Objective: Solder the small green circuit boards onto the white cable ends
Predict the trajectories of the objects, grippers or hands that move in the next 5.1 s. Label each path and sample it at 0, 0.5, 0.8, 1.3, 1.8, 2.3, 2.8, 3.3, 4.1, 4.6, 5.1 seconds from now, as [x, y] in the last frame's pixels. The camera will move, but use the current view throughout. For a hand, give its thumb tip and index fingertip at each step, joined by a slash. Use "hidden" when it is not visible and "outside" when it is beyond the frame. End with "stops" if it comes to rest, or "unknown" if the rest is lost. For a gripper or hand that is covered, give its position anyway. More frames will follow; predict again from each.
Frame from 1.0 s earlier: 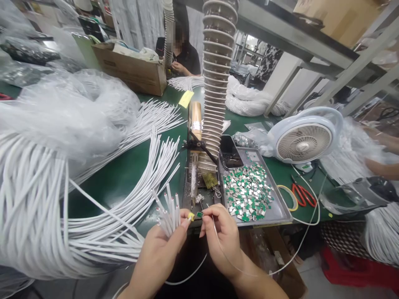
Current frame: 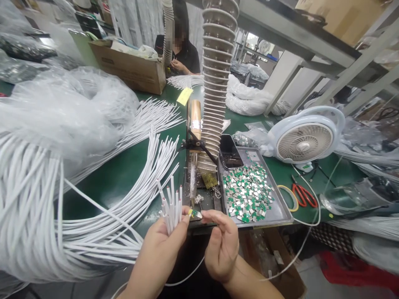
solder wire: [277, 274] [264, 263] [264, 264] [264, 263] [263, 263] stops
left hand: [190, 213]/[190, 213] [190, 214]/[179, 235] [190, 212]/[180, 230] [191, 210]/[191, 209] [190, 209]/[192, 208] [189, 208]/[190, 207] [190, 208]/[189, 210] [188, 209]/[190, 210] [189, 210]/[186, 222] [191, 208]/[194, 207] [190, 209]/[193, 208]
right hand: [217, 231]/[215, 214] [207, 227]/[197, 220] [207, 227]/[196, 220] [205, 225]/[194, 218] [205, 224]/[194, 218] [204, 224]/[194, 217] [204, 223]/[193, 217] [203, 224]/[193, 219] [207, 227]/[195, 220] stops

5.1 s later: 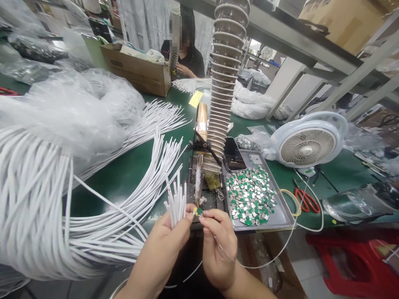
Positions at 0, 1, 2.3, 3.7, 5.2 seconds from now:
bundle of white cables: [177, 206] [175, 214] [179, 204] [175, 225] [178, 234]
solder wire: [267, 264] [273, 276] [264, 255] [279, 281] [285, 281]
left hand: [195, 210]/[196, 209] [194, 220]/[192, 226] [194, 209]/[194, 207] [191, 235]/[195, 228] [191, 237]/[192, 247]
right hand: [211, 228]/[200, 221] [209, 229]/[197, 219] [210, 219]/[200, 217] [220, 244]/[209, 241] [223, 247]/[218, 260]

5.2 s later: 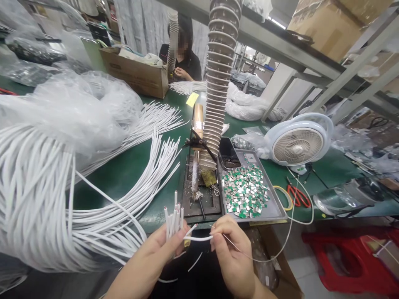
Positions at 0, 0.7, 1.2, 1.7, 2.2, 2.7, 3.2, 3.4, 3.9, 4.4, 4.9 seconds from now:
bundle of white cables: [175, 225] [184, 228] [181, 227] [171, 214] [170, 216] [173, 216] [173, 218] [172, 217] [172, 219] [172, 220] [171, 214]
solder wire: [271, 260] [271, 261] [279, 256] [297, 248] [301, 257] [295, 263] [279, 264] [271, 259] [264, 253] [265, 252] [283, 273]
small green circuit board: hidden hidden hidden hidden hidden [228, 201] [207, 211] [200, 212] [195, 213] [195, 213] [194, 209]
left hand: [187, 227]/[188, 237] [192, 236]/[188, 257] [194, 234]/[195, 233] [186, 214]/[181, 229] [189, 215]/[186, 218] [189, 213]/[187, 227] [192, 214]/[189, 227] [189, 213]/[193, 218] [189, 215]/[188, 218] [190, 216]/[193, 214] [190, 210]/[185, 224]
right hand: [217, 234]/[212, 246] [204, 235]/[198, 245] [221, 223]/[212, 213] [234, 201]/[226, 195] [235, 196]/[228, 197] [233, 205]/[227, 205] [216, 217]/[209, 213] [208, 217]/[202, 213] [202, 216]/[198, 215] [202, 217]/[197, 217] [210, 225]/[207, 210]

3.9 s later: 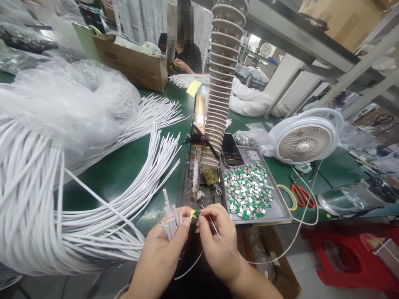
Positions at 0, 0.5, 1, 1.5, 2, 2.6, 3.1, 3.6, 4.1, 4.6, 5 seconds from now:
bundle of white cables: [171, 221] [172, 222] [171, 216] [171, 213] [172, 208] [172, 207] [173, 208] [172, 206] [172, 207] [175, 214] [177, 218]
solder wire: [272, 261] [274, 259] [296, 286] [267, 261] [265, 258] [265, 261] [265, 259] [265, 260] [265, 260] [275, 263] [268, 260]
small green circuit board: [196, 214] [197, 215] [196, 211] [196, 208] [198, 204] [198, 202] [198, 204] [198, 202] [198, 204] [198, 213] [196, 221]
left hand: [190, 217]/[189, 219] [191, 218]/[194, 216] [191, 211]/[185, 226] [189, 210]/[183, 226] [193, 203]/[185, 218] [193, 204]/[185, 218] [192, 205]/[193, 205] [192, 204]/[187, 213] [191, 203]/[191, 205] [194, 213]/[189, 220] [194, 219]/[195, 221]
right hand: [204, 218]/[199, 217] [204, 219]/[199, 219] [212, 228]/[210, 213] [210, 224]/[199, 217] [208, 221]/[198, 213] [207, 220]/[199, 212] [207, 222]/[198, 214] [206, 219]/[196, 211] [207, 220]/[196, 212] [211, 219]/[200, 211] [206, 221]/[197, 223]

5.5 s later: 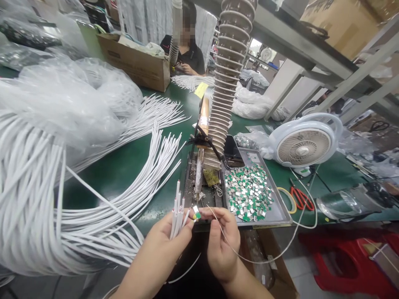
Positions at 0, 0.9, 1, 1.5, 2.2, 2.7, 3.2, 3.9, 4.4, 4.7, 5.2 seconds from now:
bundle of white cables: [178, 217] [177, 207] [177, 206] [177, 204] [178, 210] [173, 216] [176, 217] [173, 207] [174, 203] stops
solder wire: [270, 261] [266, 251] [266, 253] [266, 251] [267, 252] [277, 269] [271, 243] [269, 259] [271, 261] [267, 255] [267, 256]
small green circuit board: [196, 213] [196, 200] [196, 199] [196, 198] [195, 204] [197, 219] [198, 217] [197, 211] [198, 206] stops
left hand: [196, 219]/[198, 215] [195, 206]/[194, 204] [194, 206]/[194, 203] [192, 204]/[193, 199] [194, 209]/[195, 206] [190, 219]/[190, 232] [194, 218]/[193, 225] [191, 206]/[183, 224] [192, 203]/[183, 221] [192, 204]/[188, 216] [193, 204]/[189, 218]
right hand: [215, 222]/[212, 209] [211, 219]/[201, 214] [210, 218]/[201, 213] [210, 217]/[200, 212] [212, 220]/[203, 214] [206, 219]/[198, 217] [199, 217]/[200, 219] [210, 223]/[200, 219] [209, 218]/[199, 213] stops

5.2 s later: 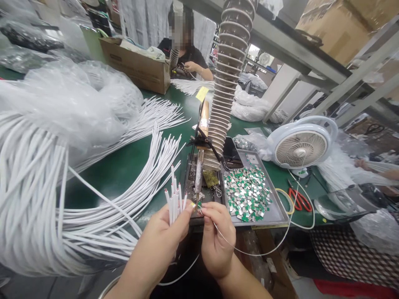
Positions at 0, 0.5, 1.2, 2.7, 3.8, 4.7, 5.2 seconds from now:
bundle of white cables: [176, 203] [180, 213] [170, 223] [176, 229] [107, 255] [172, 227] [173, 222]
solder wire: [265, 254] [270, 259] [320, 277] [317, 276] outside [309, 289] [275, 277]
small green circuit board: [199, 205] [198, 213] [193, 222] [197, 229] hidden [224, 266] hidden
left hand: [193, 204]/[188, 218] [196, 214]/[193, 225] [191, 224]/[184, 241] [192, 225]/[188, 244] [138, 223]/[131, 234] [190, 224]/[194, 237] [191, 217]/[192, 220]
right hand: [209, 217]/[199, 212] [210, 227]/[200, 216] [248, 206]/[238, 202] [240, 200]/[233, 205] [212, 261]/[208, 272] [236, 235]/[234, 245] [209, 225]/[205, 223]

